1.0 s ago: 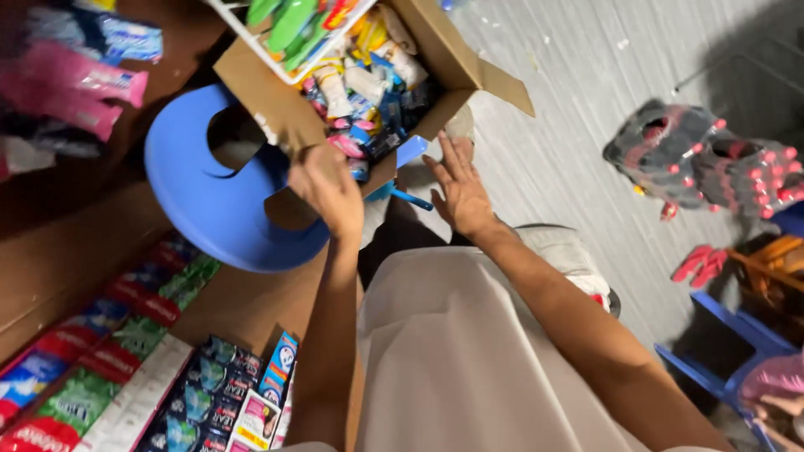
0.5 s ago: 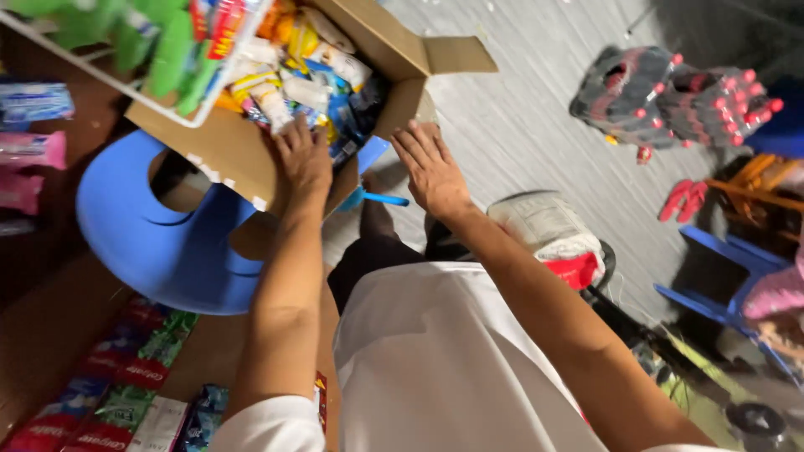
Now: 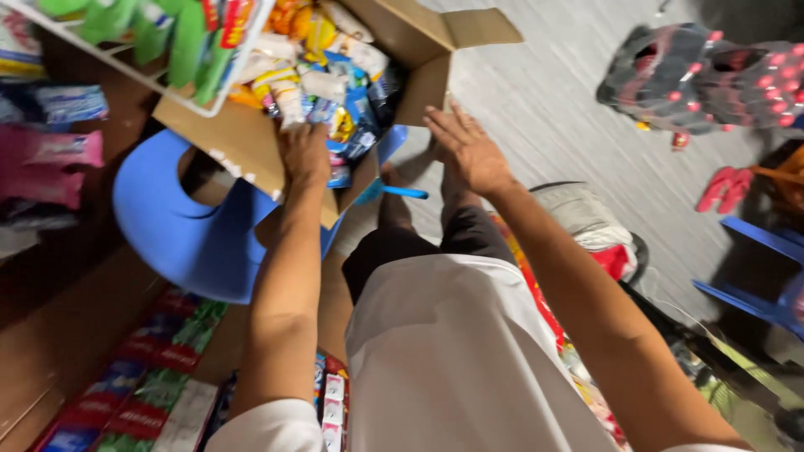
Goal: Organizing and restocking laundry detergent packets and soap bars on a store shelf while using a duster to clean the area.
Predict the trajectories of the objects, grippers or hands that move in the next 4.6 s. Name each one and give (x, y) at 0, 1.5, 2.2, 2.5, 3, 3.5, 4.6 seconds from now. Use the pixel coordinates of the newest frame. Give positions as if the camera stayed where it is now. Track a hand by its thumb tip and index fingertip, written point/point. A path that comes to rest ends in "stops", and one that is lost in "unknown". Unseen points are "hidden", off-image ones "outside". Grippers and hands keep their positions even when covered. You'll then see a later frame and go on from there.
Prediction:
small yellow and red soap packet: hidden hidden hidden (361, 162) outside outside hidden
left hand: (321, 136)/(323, 128) (350, 117)/(340, 112) (355, 120)/(355, 119) (364, 179)/(342, 153) outside outside outside
right hand: (448, 151)/(426, 118) (446, 175)/(424, 124) (445, 176)/(434, 128) (420, 147)/(405, 128) outside outside outside

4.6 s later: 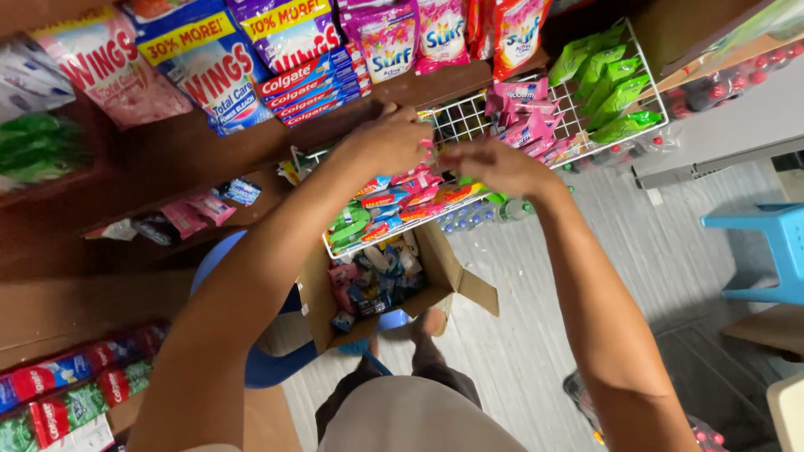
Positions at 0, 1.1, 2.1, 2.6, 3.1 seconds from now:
left hand: (419, 152)/(428, 139) (393, 152)/(392, 121) (342, 243)/(340, 234) (366, 257)/(369, 250) (371, 279)/(373, 258)
right hand: (455, 174)/(439, 163) (412, 138)/(406, 112) (437, 128)/(430, 131) unknown

